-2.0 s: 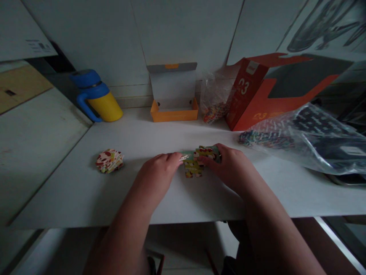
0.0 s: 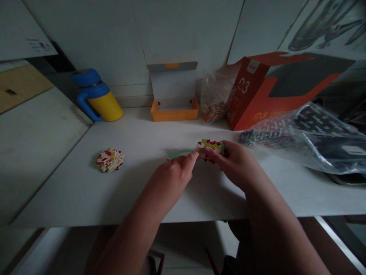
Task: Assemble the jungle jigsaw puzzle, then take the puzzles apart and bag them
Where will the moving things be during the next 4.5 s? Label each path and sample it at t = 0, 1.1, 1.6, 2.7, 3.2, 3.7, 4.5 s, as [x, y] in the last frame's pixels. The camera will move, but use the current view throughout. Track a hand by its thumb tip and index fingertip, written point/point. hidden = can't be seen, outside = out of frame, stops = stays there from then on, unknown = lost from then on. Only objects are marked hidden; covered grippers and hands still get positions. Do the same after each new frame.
thick stack of colourful jigsaw pieces: [210, 149] [204, 159] [202, 157] [202, 159] [197, 153] [210, 148] [207, 152]
pale green jigsaw piece: [180, 154] hidden hidden hidden hidden [188, 155] [185, 164]
left hand: [185, 168]/[195, 155] [178, 149]/[178, 151] [187, 160]/[189, 150] [188, 165]/[199, 150] [189, 164]/[186, 141] [179, 163]/[184, 152] [184, 172]/[184, 164]
right hand: [205, 148]/[215, 157] [201, 162]/[198, 162] [201, 161]/[200, 152] [207, 153]/[202, 153] [196, 161]/[197, 151] [204, 150]/[216, 157] [198, 153]/[209, 160]

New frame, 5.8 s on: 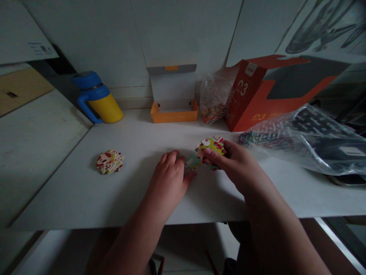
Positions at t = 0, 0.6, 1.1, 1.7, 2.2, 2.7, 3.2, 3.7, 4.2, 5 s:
thick stack of colourful jigsaw pieces: [210, 149] [201, 163] [195, 160] [201, 157] [200, 157] [200, 157] [200, 157] [198, 159] [202, 150] [218, 146]
small stack of cream and red jigsaw pieces: [110, 162] [110, 162] [110, 162] [115, 160] [116, 159] [116, 159] [123, 158] [170, 95] [187, 137] [205, 144]
left hand: [191, 171]/[187, 160] [186, 174]/[188, 165] [180, 168]/[189, 154] [129, 161]/[113, 148] [121, 163]/[117, 157] [124, 167]/[115, 157] [133, 165]/[127, 151] [177, 105]/[170, 96] [192, 140]/[196, 136] [220, 160]/[209, 132]
right hand: [204, 151]/[205, 150] [194, 167]/[200, 163] [194, 167]/[196, 151] [195, 166]/[202, 154] [195, 166]/[202, 153] [194, 166]/[201, 153] [195, 166]/[201, 154] [195, 168]/[199, 157] [194, 164]/[201, 145] [213, 145]/[217, 152]

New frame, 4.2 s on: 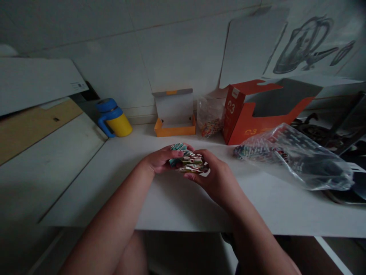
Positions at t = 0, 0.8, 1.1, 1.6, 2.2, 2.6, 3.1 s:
thick stack of colourful jigsaw pieces: [193, 163] [210, 159] [205, 163] [205, 162] [194, 168] [194, 173] [198, 174]
small stack of cream and red jigsaw pieces: [178, 151] [192, 158] [194, 161] hidden hidden hidden hidden
left hand: [183, 154]/[190, 150] [208, 171]/[200, 146] [208, 180]/[202, 151] [210, 183]/[203, 148] [188, 145]/[203, 151] [190, 146]/[204, 153] [194, 151]/[207, 156]
right hand: [185, 174]/[192, 158] [205, 158]/[210, 164] [208, 156]/[207, 165] [193, 165]/[207, 159] [184, 179]/[194, 153] [184, 185]/[198, 153] [189, 182]/[198, 157]

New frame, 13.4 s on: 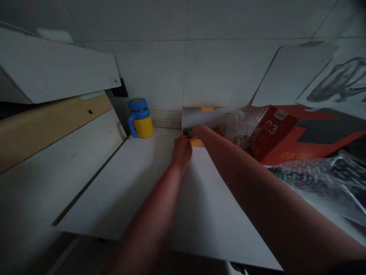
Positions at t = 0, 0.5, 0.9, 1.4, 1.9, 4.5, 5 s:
thick stack of colourful jigsaw pieces: hidden hidden [203, 131] [212, 126] [219, 155] [211, 158] [211, 158]
single teal-backed jigsaw piece: hidden hidden hidden [191, 136] [191, 136] [187, 135] [212, 118]
left hand: [187, 141]/[190, 139] [188, 141]/[188, 138] [188, 142]/[188, 138] [188, 142]/[188, 138] [188, 142]/[188, 139] [188, 142]/[186, 143] [186, 142]/[183, 145]

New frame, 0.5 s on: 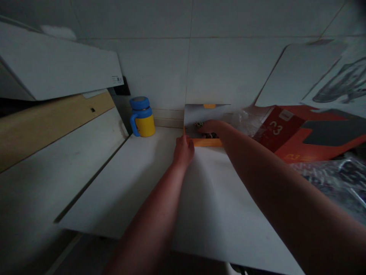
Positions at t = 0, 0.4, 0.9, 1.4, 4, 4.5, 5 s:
thick stack of colourful jigsaw pieces: hidden [206, 130] [215, 125] [222, 155] [214, 159] stops
single teal-backed jigsaw piece: hidden hidden [194, 135] [194, 135] [190, 134] [214, 118] [217, 117]
left hand: [190, 141]/[190, 137] [190, 141]/[190, 137] [190, 141]/[190, 138] [190, 141]/[191, 138] [191, 141]/[188, 143] [188, 142]/[185, 144] [185, 142]/[182, 135]

